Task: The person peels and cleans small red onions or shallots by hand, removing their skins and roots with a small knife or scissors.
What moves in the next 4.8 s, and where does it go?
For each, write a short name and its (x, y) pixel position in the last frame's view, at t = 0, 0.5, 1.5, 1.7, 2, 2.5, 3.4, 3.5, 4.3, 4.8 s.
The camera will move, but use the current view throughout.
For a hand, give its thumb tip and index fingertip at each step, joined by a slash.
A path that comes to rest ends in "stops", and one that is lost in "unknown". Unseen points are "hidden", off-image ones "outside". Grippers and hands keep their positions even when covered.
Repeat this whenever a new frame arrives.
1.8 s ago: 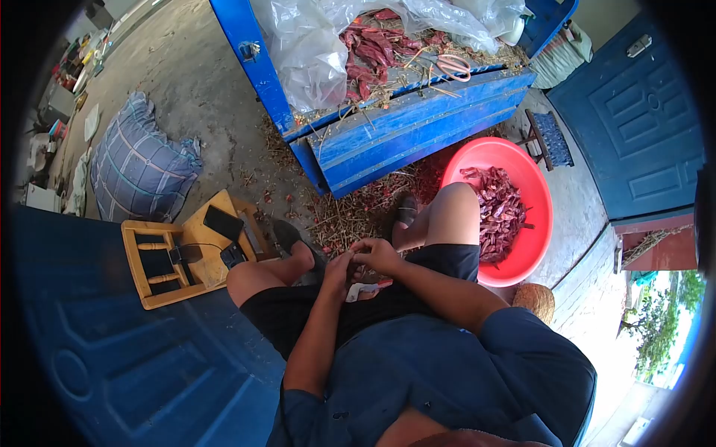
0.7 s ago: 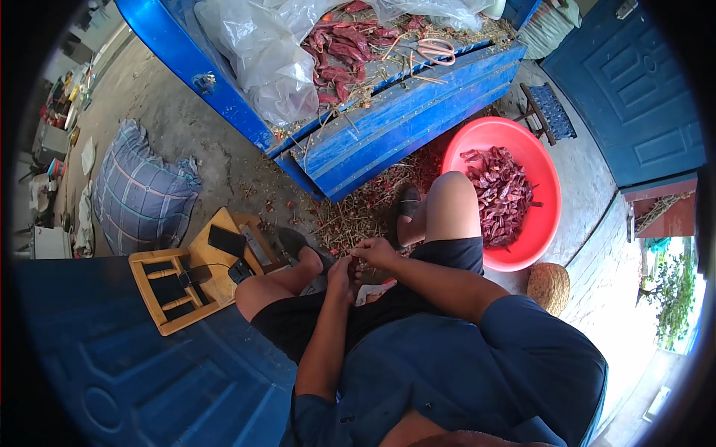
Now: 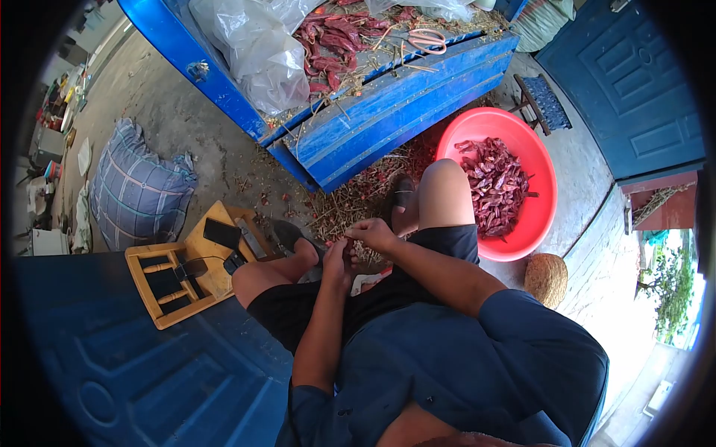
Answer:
short dried red chili pepper: (348, 248) (360, 244) (351, 238) (350, 234) (352, 236) (339, 231) hidden hidden hidden hidden
left hand: (344, 240)/(351, 242) (356, 238)/(358, 243) (349, 241)/(350, 246) (350, 237)/(353, 238) (355, 238)/(352, 242) (334, 237)/(335, 241) (366, 244)/(365, 248) (360, 244)/(359, 248) (354, 244)/(352, 247) (351, 245)/(350, 248)
right hand: (348, 234)/(350, 238) (357, 223)/(361, 225) (354, 226)/(357, 230) (357, 225)/(361, 219) (371, 231)/(362, 228) (356, 233)/(352, 217) (433, 119)/(435, 108) (390, 91)/(389, 80) (363, 62)/(364, 52) (369, 59)/(371, 59)

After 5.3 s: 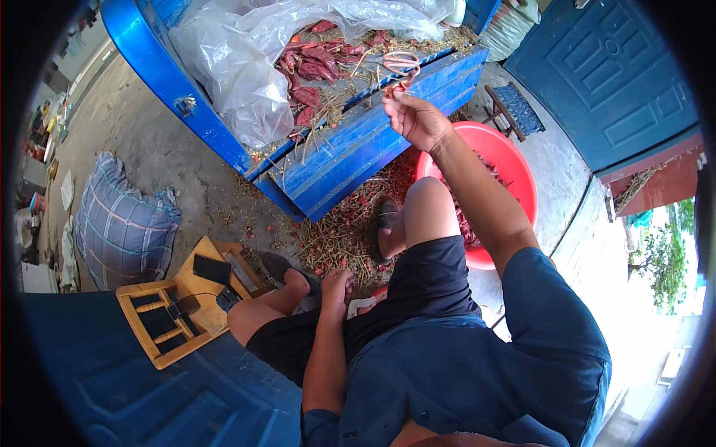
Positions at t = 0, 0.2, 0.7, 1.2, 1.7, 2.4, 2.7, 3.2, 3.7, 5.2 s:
small red chili scrap with stem: (396, 88) (475, 140) hidden hidden hidden hidden hidden hidden hidden hidden
small dried red chili pepper: hidden hidden hidden hidden hidden (331, 87) (360, 74) (377, 138) (384, 198) (335, 291)
left hand: (349, 272)/(348, 274) (350, 273)/(348, 275) (346, 272)/(346, 275) (342, 271)/(341, 273) (345, 274)/(343, 277) (344, 273)/(342, 275) (345, 274)/(344, 276) (349, 273)/(347, 277) (352, 271)/(351, 273) (329, 275)/(334, 278)
right hand: (400, 92)/(392, 94) (473, 139)/(462, 139) (332, 86)/(333, 82) (316, 90)/(314, 81) (325, 94)/(319, 86) (337, 89)/(338, 81) (361, 73)/(360, 74) (380, 130)/(376, 128) (385, 196)/(380, 196) (339, 296)/(334, 288)

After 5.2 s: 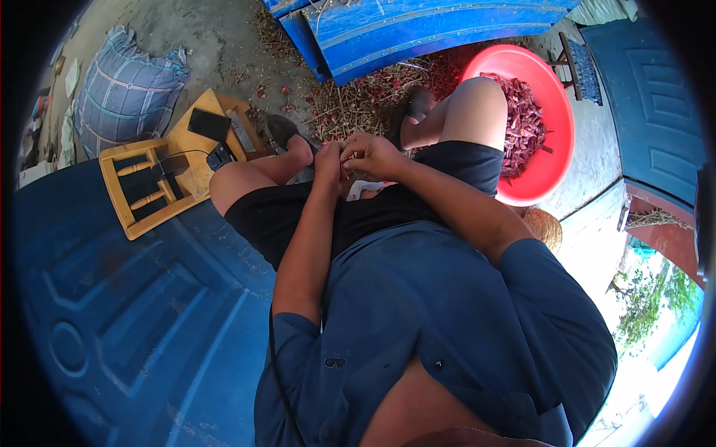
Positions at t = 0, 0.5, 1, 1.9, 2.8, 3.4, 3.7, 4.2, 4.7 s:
small dried red chili pepper: (343, 163) (356, 150) (359, 146) (371, 139) (371, 139) (370, 127) (366, 131) (351, 127) (367, 129)
left hand: (341, 144)/(346, 148) (353, 149)/(359, 154) (358, 149)/(362, 152) (367, 141)/(371, 145) (367, 141)/(365, 145) (366, 135)/(366, 139) (361, 135)/(359, 139) (346, 134)/(349, 135) (364, 139)/(365, 139)
right hand: (348, 168)/(345, 159) (360, 150)/(362, 139) (363, 142)/(363, 143) (372, 129)/(368, 132) (376, 124)/(384, 123) (381, 113)/(379, 117) (377, 110)/(378, 121) (393, 115)/(384, 100) (374, 118)/(375, 114)

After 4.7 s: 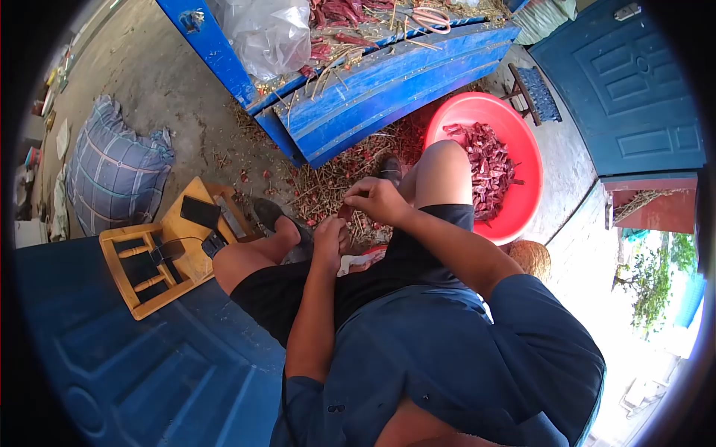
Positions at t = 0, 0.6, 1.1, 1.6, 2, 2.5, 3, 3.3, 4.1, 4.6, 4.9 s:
slender dried red chili pepper: (352, 39) (352, 39) (356, 27) (345, 258) (336, 245) (340, 238) (342, 232) (344, 229) (351, 216) (342, 210) (327, 215)
left hand: (343, 221)/(344, 221) (353, 222)/(358, 221) (337, 223)/(341, 223) (345, 223)/(349, 224) (328, 227)/(334, 225) (337, 228)/(343, 229) (341, 225)/(343, 226) (341, 221)/(345, 223) (347, 220)/(352, 221) (338, 211)/(342, 208) (325, 217)/(327, 215)
right hand: (349, 202)/(350, 197) (407, 67)/(411, 56) (353, 36)/(350, 26) (349, 254)/(345, 251) (336, 242)/(335, 232) (341, 229)/(340, 225) (341, 218)/(341, 220) (342, 213)/(341, 216) (352, 205)/(356, 212) (346, 192)/(345, 197) (361, 174)/(360, 178)

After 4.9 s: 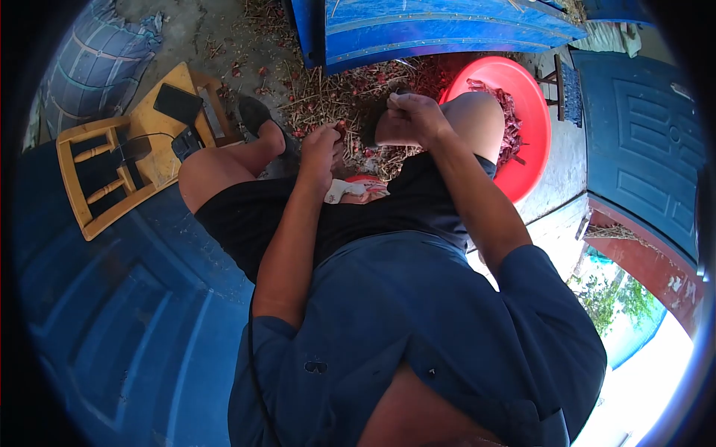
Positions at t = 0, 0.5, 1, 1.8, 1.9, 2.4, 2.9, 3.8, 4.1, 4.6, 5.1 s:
slender dried red chili pepper: (339, 131) (347, 141) (523, 106) hidden hidden hidden hidden hidden hidden hidden hidden
long dark red dried chili pepper: hidden hidden hidden outside outside outside outside (411, 103) (351, 168) (329, 164) (342, 173)
left hand: (336, 133)/(341, 132) (343, 132)/(346, 136) (363, 148)/(364, 152) (344, 134)/(346, 138) (349, 134)/(352, 138) (352, 139)/(354, 143) (354, 141)/(357, 145) (355, 141)/(353, 145) (349, 142)/(352, 145) (319, 143)/(325, 142) (339, 149)/(353, 156)
right hand: (393, 95)/(390, 100) (351, 134)/(355, 121) (545, 110)/(538, 110) outside outside outside outside (398, 108)/(392, 105) (346, 185)/(341, 178) (331, 186)/(322, 170) (349, 173)/(349, 172)

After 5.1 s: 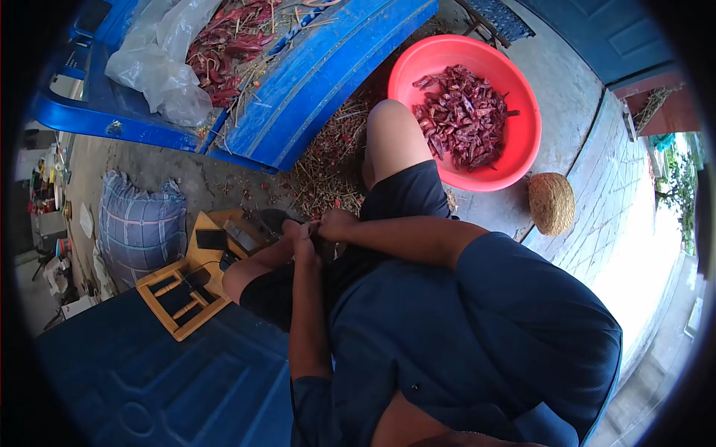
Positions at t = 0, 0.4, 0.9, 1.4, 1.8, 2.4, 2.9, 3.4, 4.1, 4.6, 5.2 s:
long dark red dried chili pepper: (317, 236) (322, 247) (324, 246) (317, 248) (316, 253) (319, 244) (314, 226) (307, 221) (366, 79) hidden hidden
left hand: (306, 221)/(322, 219) (310, 232)/(323, 228) (313, 230)/(328, 229) (308, 228)/(320, 224) (308, 234)/(320, 232) (314, 230)/(324, 230) (309, 221)/(319, 220) (303, 221)/(310, 219) (312, 220)/(319, 220) (329, 215)/(334, 217) (304, 182)/(310, 185)
right hand: (322, 233)/(326, 231) (327, 245)/(323, 238) (325, 239)/(331, 232) (308, 236)/(314, 231) (306, 239)/(310, 236) (318, 228)/(318, 223) (310, 207)/(315, 213) (318, 166)/(320, 168) (406, 67)/(407, 60) (355, 122)/(356, 115) (348, 115)/(349, 116)

